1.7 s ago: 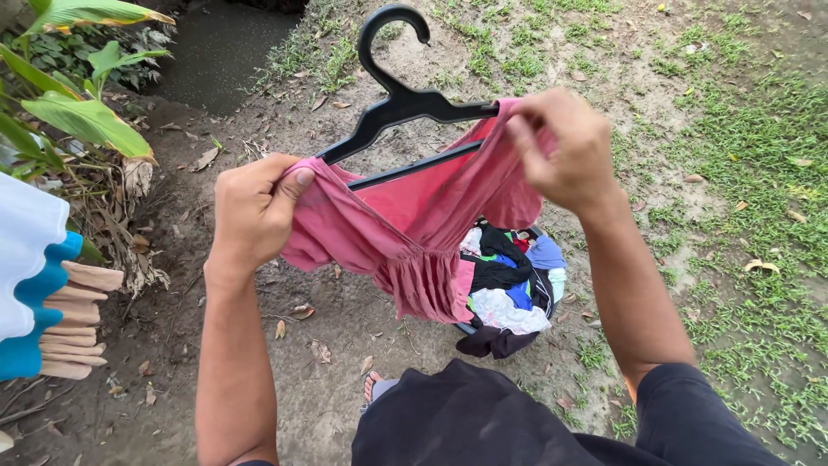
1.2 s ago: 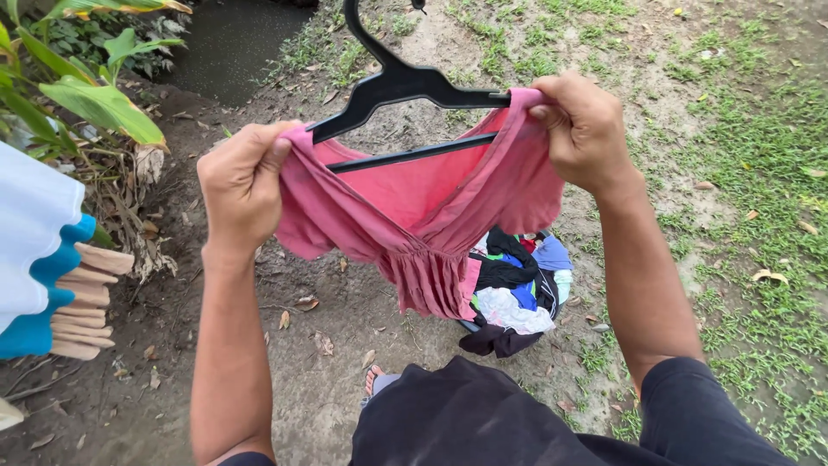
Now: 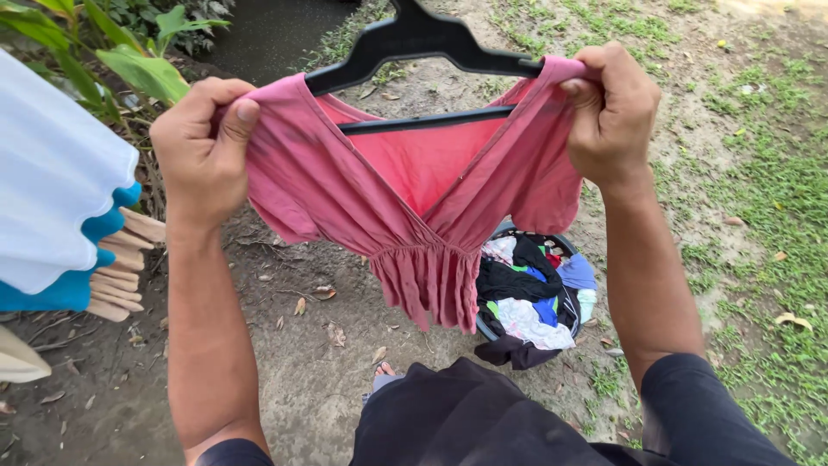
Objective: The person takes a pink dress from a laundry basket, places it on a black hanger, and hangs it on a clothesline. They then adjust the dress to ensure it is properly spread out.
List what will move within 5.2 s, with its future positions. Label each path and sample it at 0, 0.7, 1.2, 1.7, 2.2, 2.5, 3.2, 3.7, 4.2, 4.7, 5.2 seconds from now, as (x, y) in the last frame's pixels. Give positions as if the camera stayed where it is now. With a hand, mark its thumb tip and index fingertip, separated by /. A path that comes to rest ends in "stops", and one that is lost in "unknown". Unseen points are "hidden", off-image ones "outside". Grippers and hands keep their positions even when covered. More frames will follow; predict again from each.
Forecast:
pink dress: (427, 237) (342, 237) (300, 251) (275, 279) (247, 294) (234, 290) (151, 313) (52, 296) outside outside outside
black plastic hanger: (417, 36) (320, 21) (247, 36) (151, 70) (44, 124) (9, 147) outside outside outside hidden outside
left hand: (260, 101)/(258, 96) (134, 104)/(135, 101) (24, 164)/(24, 155) outside outside outside outside outside outside unknown
right hand: (567, 69)/(566, 70) (477, 58)/(470, 47) (414, 54)/(406, 46) (330, 54)/(319, 50) (234, 72)/(225, 66) (198, 78)/(191, 75) (81, 69)/(61, 58) outside outside outside outside

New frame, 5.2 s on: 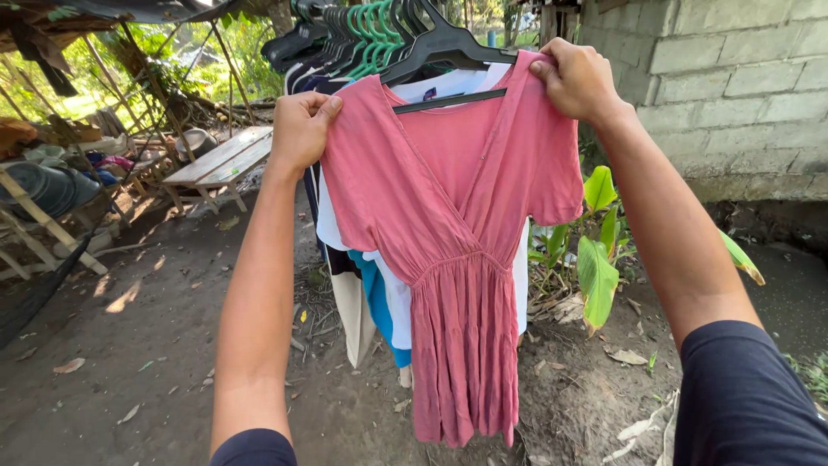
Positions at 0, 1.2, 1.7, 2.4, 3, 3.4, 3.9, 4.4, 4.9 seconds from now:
pink dress: (459, 250) (449, 262) (428, 259) (417, 252) (408, 250) (410, 246) (419, 248) stops
left hand: (336, 101)/(342, 108) (340, 178)/(336, 170) (336, 240)/(338, 225) (349, 287)/(316, 247) (311, 266)/(312, 257) (328, 263)/(329, 249) (312, 258)/(309, 252) (352, 275)/(348, 266) (332, 265)/(336, 260)
right hand: (539, 66)/(546, 61) (552, 115)/(564, 109) (432, 218)/(427, 208) (349, 273)/(344, 255) (357, 256)/(355, 253) (347, 257)/(341, 243) (381, 294)/(381, 261) (376, 281)/(370, 273) (381, 288)/(377, 282)

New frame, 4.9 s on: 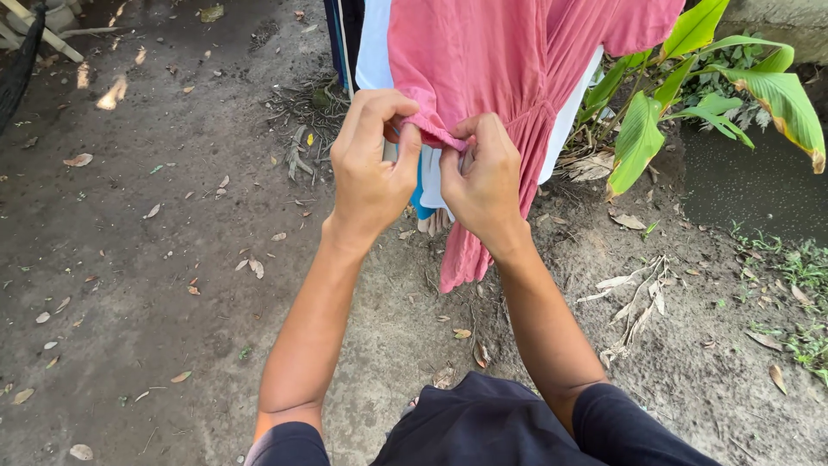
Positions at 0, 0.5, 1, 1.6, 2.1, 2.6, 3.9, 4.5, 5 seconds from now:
pink dress: (520, 106) (521, 106) (526, 102) (526, 97) (527, 99) (518, 97) (516, 94) (491, 105) (474, 102)
left hand: (410, 112)/(419, 106) (408, 129)/(418, 126) (371, 127)/(367, 121) (372, 145)/(370, 138) (380, 151)/(375, 151) (381, 168)/(380, 173) (370, 114)/(369, 113) (355, 162)/(343, 147) (438, 201)/(428, 183)
right hand: (456, 145)/(455, 138) (462, 145)/(475, 139) (457, 165)/(458, 149) (470, 169)/(460, 149) (463, 178)/(460, 181) (439, 173)/(430, 191) (503, 164)/(506, 161) (628, 93)/(647, 67) (626, 37)/(635, 23)

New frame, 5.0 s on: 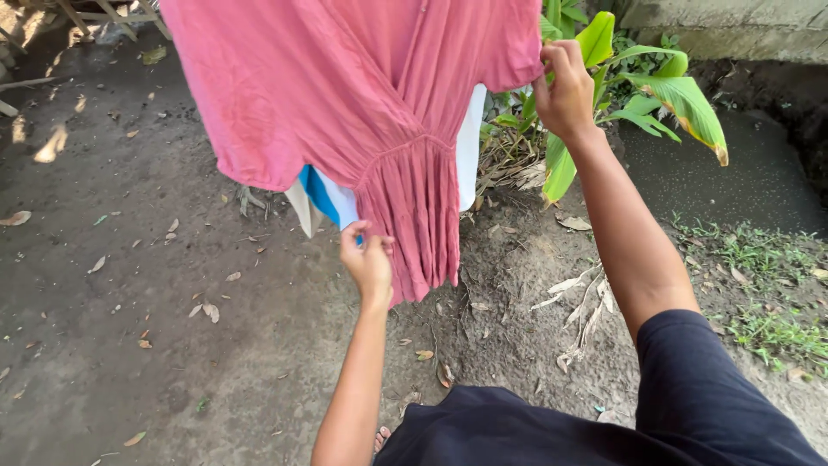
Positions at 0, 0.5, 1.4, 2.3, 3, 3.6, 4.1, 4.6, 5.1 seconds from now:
pink dress: (404, 136) (399, 142) (389, 144) (390, 147) (385, 142) (390, 143) (390, 145) (387, 149) (402, 145)
left hand: (379, 237)/(367, 220) (510, 155)/(506, 131) (462, 138)/(463, 128) (485, 164)/(484, 151) (466, 172)/(459, 170) (479, 168)/(480, 168) (483, 174)/(477, 167) (488, 173)/(486, 169) (386, 192)/(380, 182)
right hand: (535, 65)/(539, 53) (548, 93)/(554, 83) (521, 109)/(531, 113) (528, 123)/(538, 115) (556, 141)/(558, 157) (567, 125)/(571, 145) (586, 119)/(582, 136) (535, 137)/(536, 153) (477, 168)/(480, 162)

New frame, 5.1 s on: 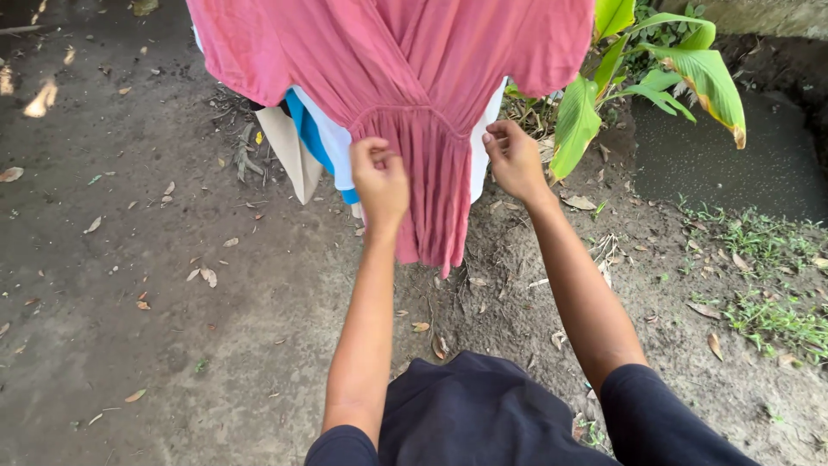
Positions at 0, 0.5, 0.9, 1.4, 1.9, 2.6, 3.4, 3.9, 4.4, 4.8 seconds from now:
pink dress: (411, 106) (430, 116) (442, 119) (450, 130) (449, 135) (444, 130) (448, 137) (439, 135) stops
left hand: (391, 155)/(386, 144) (369, 145)/(363, 137) (376, 144)/(380, 141) (339, 150)/(345, 150) (306, 152)/(310, 149) (367, 153)/(368, 139) (310, 149)/(305, 160) (340, 152)/(337, 153) (373, 188)/(359, 189) (336, 204)/(337, 212)
right hand: (486, 138)/(489, 132) (489, 136)/(488, 127) (507, 139)/(507, 141) (559, 132)/(553, 135) (601, 136)/(592, 135) (521, 144)/(521, 145) (601, 134)/(596, 136) (550, 143)/(545, 144) (489, 191)/(501, 192) (529, 192)/(528, 197)

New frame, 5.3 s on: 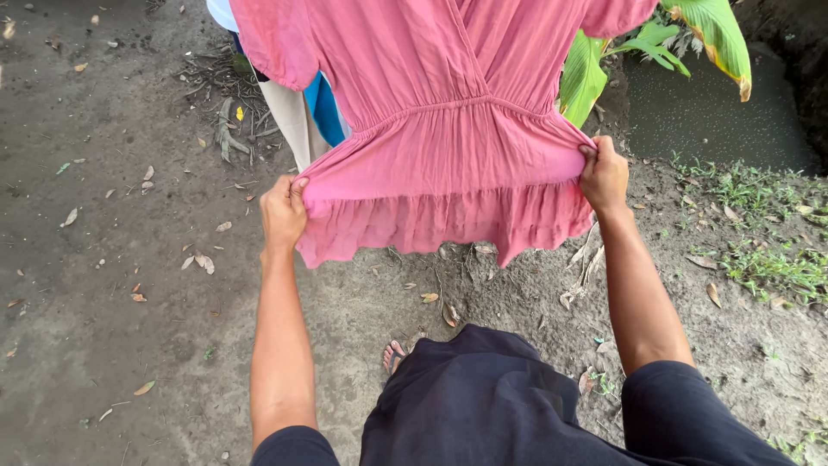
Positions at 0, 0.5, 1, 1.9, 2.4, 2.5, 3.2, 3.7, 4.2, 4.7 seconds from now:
pink dress: (448, 104) (446, 107) (440, 104) (469, 116) (440, 112) (446, 110) (462, 119) (451, 105) (435, 76) (442, 74)
left hand: (304, 177)/(305, 189) (325, 195)/(321, 204) (348, 220)/(340, 230) (329, 229)/(316, 237) (344, 250)/(336, 253) (333, 250)/(328, 252) (238, 239)/(251, 228) (298, 249)/(303, 250) (339, 237)/(337, 242) (394, 142)/(358, 110)
right hand: (580, 142)/(585, 146) (530, 178)/(546, 175) (510, 183)/(517, 189) (570, 181)/(575, 191) (537, 210)/(539, 216) (548, 207)/(549, 214) (633, 196)/(620, 186) (577, 209)/(570, 204) (517, 204)/(517, 204) (498, 103)/(516, 74)

